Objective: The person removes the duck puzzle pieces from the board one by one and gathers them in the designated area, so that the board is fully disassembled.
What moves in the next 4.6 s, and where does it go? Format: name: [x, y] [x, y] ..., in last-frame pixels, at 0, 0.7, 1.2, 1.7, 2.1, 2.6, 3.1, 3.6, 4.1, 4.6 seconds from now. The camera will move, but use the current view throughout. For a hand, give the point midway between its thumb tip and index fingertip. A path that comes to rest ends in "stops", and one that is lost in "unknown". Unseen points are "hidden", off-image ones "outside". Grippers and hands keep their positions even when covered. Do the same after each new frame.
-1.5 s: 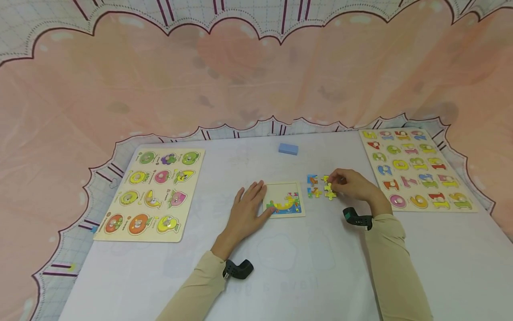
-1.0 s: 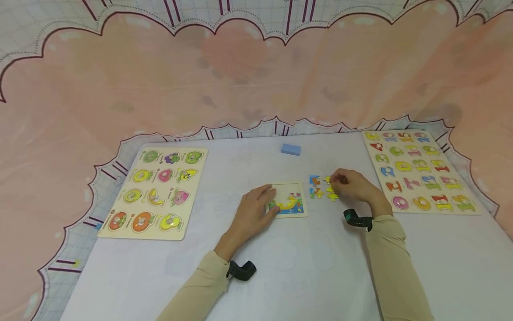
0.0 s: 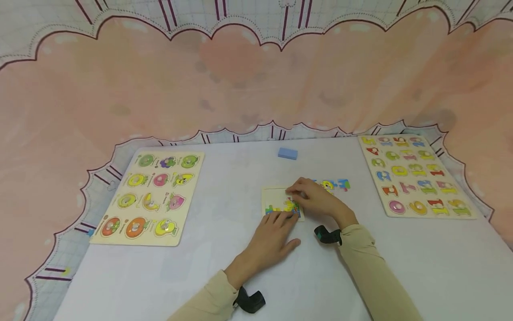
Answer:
pink, yellow and green jigsaw edge piece: [291, 201] [291, 201] [291, 200] [292, 201] [293, 201] [298, 199] [306, 199] [320, 196] [331, 194] [341, 194]
right hand: [285, 195] [282, 199] [283, 197] [283, 200] [284, 197] [291, 194] [299, 195] [310, 190] [322, 189] [332, 189]

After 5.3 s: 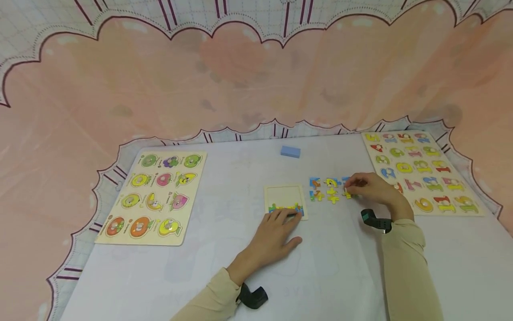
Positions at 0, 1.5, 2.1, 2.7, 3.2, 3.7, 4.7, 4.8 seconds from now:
green and blue jigsaw corner piece: [272, 209] [272, 209] [274, 211] [275, 210] [274, 210] [273, 210] [288, 203] [291, 202]
left hand: [297, 226] [272, 204] stops
right hand: [340, 188] [292, 194] [273, 204] [272, 207] [271, 206] [268, 206] [284, 195] [286, 195]

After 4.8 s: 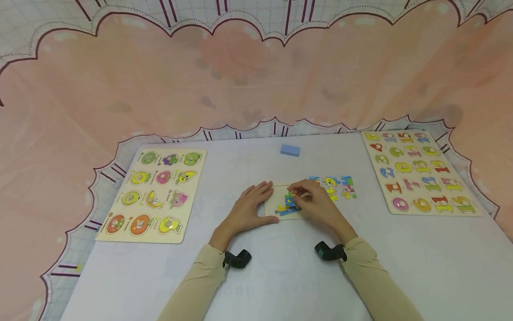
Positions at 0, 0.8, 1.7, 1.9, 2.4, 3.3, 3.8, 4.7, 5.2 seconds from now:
green and blue jigsaw corner piece: [290, 202] [307, 205] [317, 211] stops
right hand: [285, 194] [303, 199] [312, 206] [311, 206] [312, 201] [277, 208] stops

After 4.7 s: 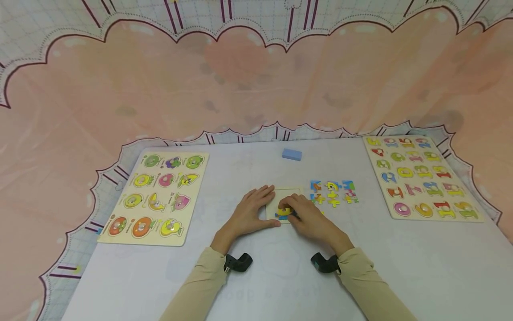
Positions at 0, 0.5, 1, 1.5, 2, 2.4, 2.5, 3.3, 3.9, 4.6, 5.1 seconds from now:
yellow and blue jigsaw edge piece: [283, 214] [282, 214] [279, 215] [285, 210] [295, 207] [302, 207] [306, 207] [325, 208] [333, 212] stops
right hand: [278, 212] [276, 213] [273, 213] [281, 206] [291, 204] [299, 203] [302, 203] [321, 204] [329, 209] [331, 211] [330, 213]

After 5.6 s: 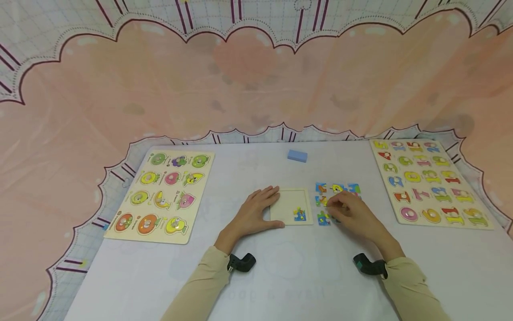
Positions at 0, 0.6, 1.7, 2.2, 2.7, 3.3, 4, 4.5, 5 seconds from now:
blue jigsaw corner piece with yellow patch: [300, 215] [300, 214] [300, 214] [299, 214] [297, 214] [295, 214] [312, 210] [332, 209] [348, 209]
right hand: [323, 209] [295, 212] [292, 212] [292, 209] [289, 209] [288, 209] [304, 202] [320, 202] [335, 199]

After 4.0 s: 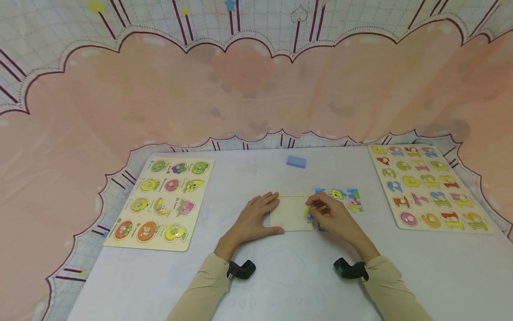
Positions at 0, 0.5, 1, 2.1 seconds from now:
blue jigsaw corner piece with yellow patch: [312, 215] [331, 214] [348, 214] [359, 221]
right hand: [303, 207] [319, 208] [334, 205] [352, 214]

